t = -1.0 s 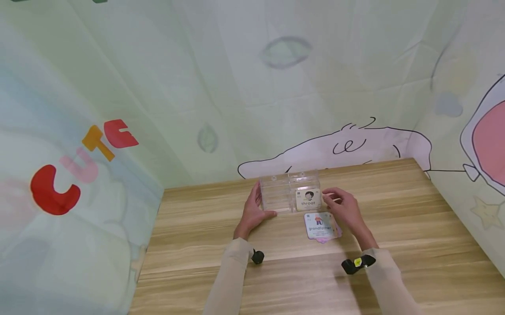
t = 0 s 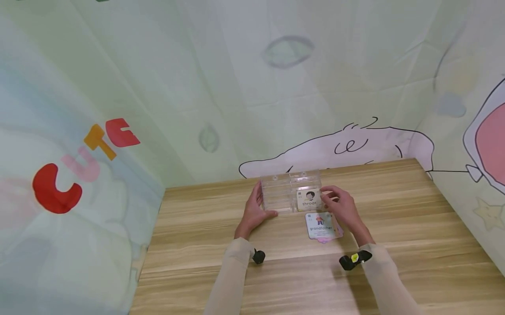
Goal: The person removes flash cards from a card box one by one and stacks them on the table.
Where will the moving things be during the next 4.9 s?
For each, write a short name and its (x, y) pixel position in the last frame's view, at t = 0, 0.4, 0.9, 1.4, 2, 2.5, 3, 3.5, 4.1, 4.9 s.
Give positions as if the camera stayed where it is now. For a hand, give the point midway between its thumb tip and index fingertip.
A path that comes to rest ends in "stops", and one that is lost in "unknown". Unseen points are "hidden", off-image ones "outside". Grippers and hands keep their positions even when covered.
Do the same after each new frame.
cream "throat" flash card: (309, 199) (307, 201) (306, 202) (306, 203) (314, 202) (318, 208) (321, 215) (322, 222) stops
right hand: (310, 192) (309, 194) (307, 195) (306, 194) (314, 191) (317, 194) (320, 200) (320, 206) stops

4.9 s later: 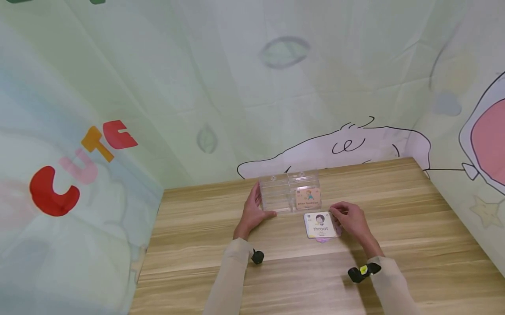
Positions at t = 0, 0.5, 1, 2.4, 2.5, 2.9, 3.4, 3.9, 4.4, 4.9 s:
orange "play football" flash card: (308, 199) (308, 199) (308, 199) (308, 198) (308, 198) (305, 200) (307, 198) (311, 195) (316, 200) (319, 208)
right hand: (321, 208) (320, 206) (317, 200) (308, 189) (308, 189) (306, 192) (307, 189) (313, 187) (316, 190) (320, 196)

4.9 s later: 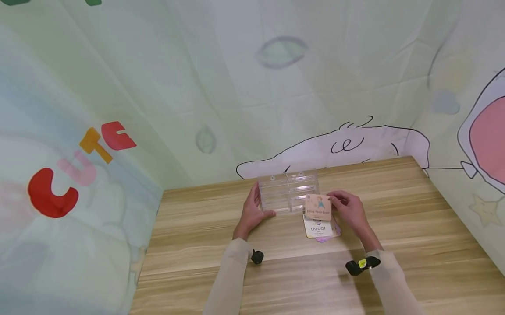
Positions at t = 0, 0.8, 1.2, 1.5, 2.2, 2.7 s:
orange "play football" flash card: (318, 207) (319, 218) (320, 221) stops
right hand: (319, 195) (319, 203) stops

